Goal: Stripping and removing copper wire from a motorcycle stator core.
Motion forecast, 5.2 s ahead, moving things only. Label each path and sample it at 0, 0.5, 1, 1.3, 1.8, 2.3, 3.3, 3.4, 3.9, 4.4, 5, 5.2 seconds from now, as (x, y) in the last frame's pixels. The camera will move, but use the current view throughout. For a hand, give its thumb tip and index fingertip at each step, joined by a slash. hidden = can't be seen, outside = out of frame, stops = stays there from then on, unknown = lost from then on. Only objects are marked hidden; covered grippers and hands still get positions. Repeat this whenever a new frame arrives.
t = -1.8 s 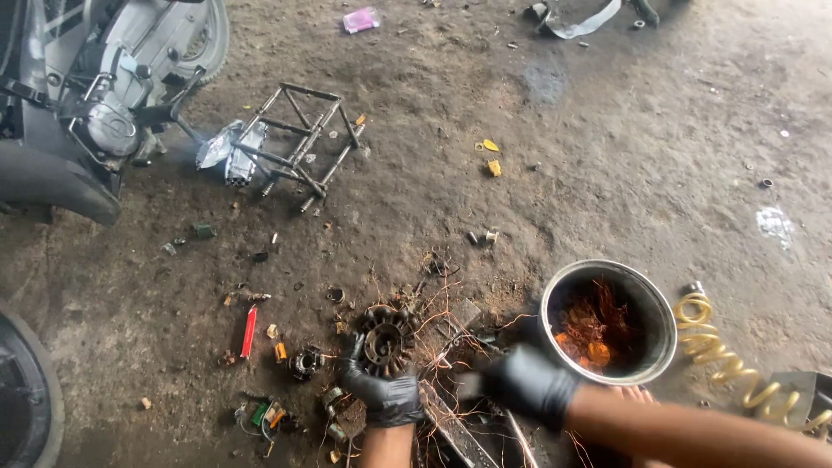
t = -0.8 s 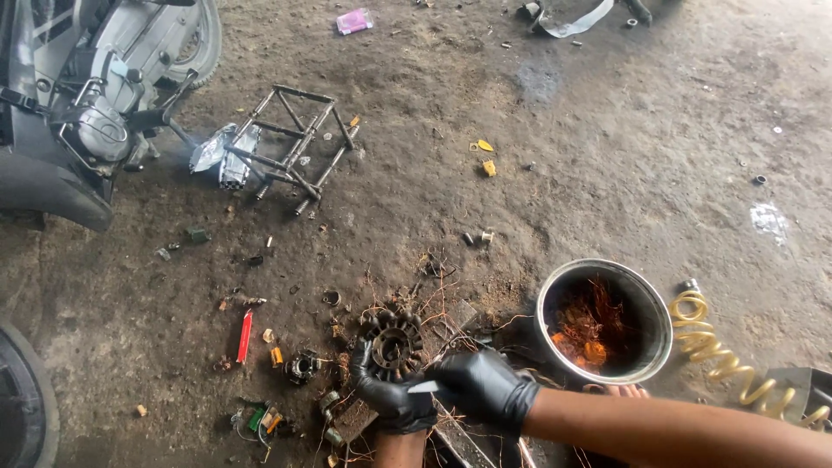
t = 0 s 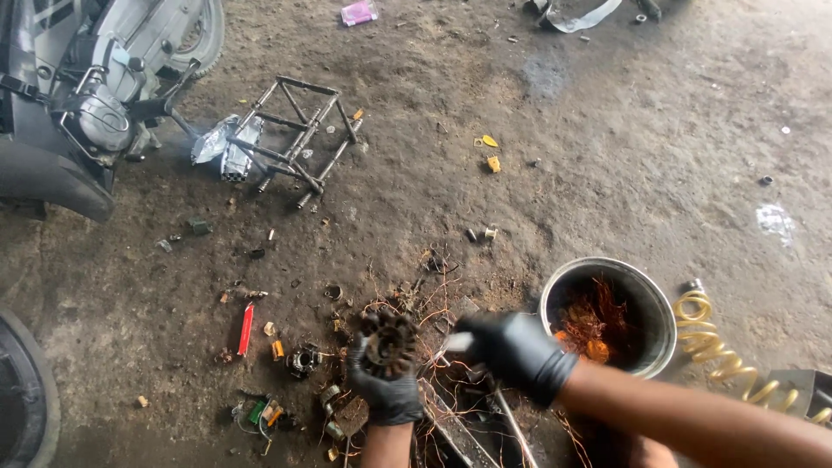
round toothed stator core: (386, 343) (369, 344) (371, 341) (388, 340) (394, 339) (387, 342) (383, 335) (380, 342) (383, 339) (365, 337) (330, 332) (340, 333)
metal scissors: (462, 342) (485, 315) (447, 359) (440, 364) (437, 391) (443, 397) (424, 405) (419, 403) (427, 400) (423, 391) (454, 441) (444, 374)
tangled copper wire strand: (437, 331) (434, 327) (432, 327) (439, 329) (445, 331) (440, 332) (439, 330) (436, 331) (439, 330) (431, 329) (418, 336) (419, 334)
left hand: (359, 338)/(362, 314) (338, 333)/(347, 312) (338, 339)/(348, 314) (374, 337)/(372, 315) (363, 338)/(370, 321) (356, 338)/(367, 318) (341, 330)/(356, 308) (350, 329)/(364, 310) (353, 337)/(360, 318) (321, 328)/(330, 309) (303, 332)/(310, 318) (302, 337)/(307, 322)
right hand: (470, 356)/(448, 348) (482, 323)/(474, 311) (450, 380)/(423, 353) (427, 362)/(421, 364) (438, 390)/(424, 394) (442, 377)/(443, 404) (435, 390)/(417, 385) (427, 390)/(412, 392) (443, 392)/(435, 395) (454, 374)/(457, 371) (453, 447)/(459, 437) (440, 391)/(460, 392)

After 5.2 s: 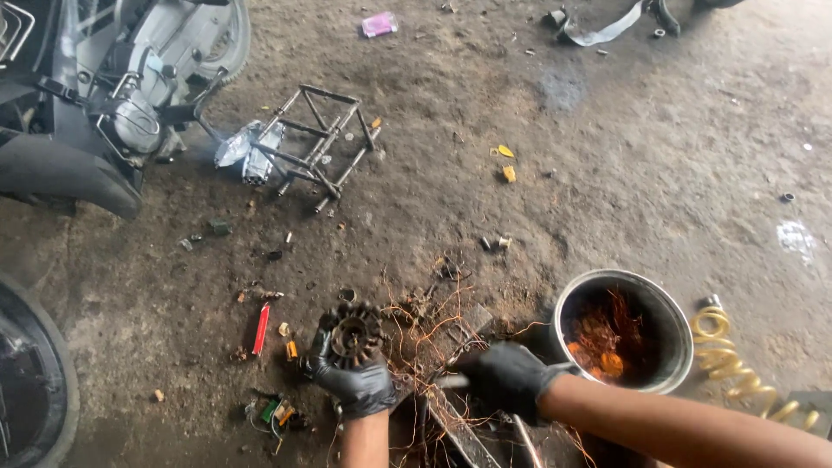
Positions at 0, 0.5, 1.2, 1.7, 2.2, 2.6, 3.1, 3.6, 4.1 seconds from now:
round toothed stator core: (354, 337) (385, 345) (381, 337) (372, 345) (357, 346) (355, 347) (366, 338) (349, 326) (324, 321)
metal scissors: (455, 381) (452, 347) (438, 463) (467, 422) (406, 373) (410, 369) (404, 414) (392, 434) (408, 434)
left hand: (317, 339)/(321, 326) (352, 338)/(364, 315) (353, 338)/(357, 324) (340, 339)/(349, 318) (323, 343)/(334, 320) (318, 332)/(334, 313) (333, 325)/(341, 309) (315, 322)/(326, 303) (292, 315)/(304, 300)
right hand: (452, 398)/(471, 400) (446, 350)/(438, 356) (448, 455)/(441, 447) (465, 415)/(459, 410) (402, 362)/(386, 358) (402, 368)/(389, 354) (406, 413)/(391, 375) (410, 400)/(385, 399) (438, 398)/(411, 398)

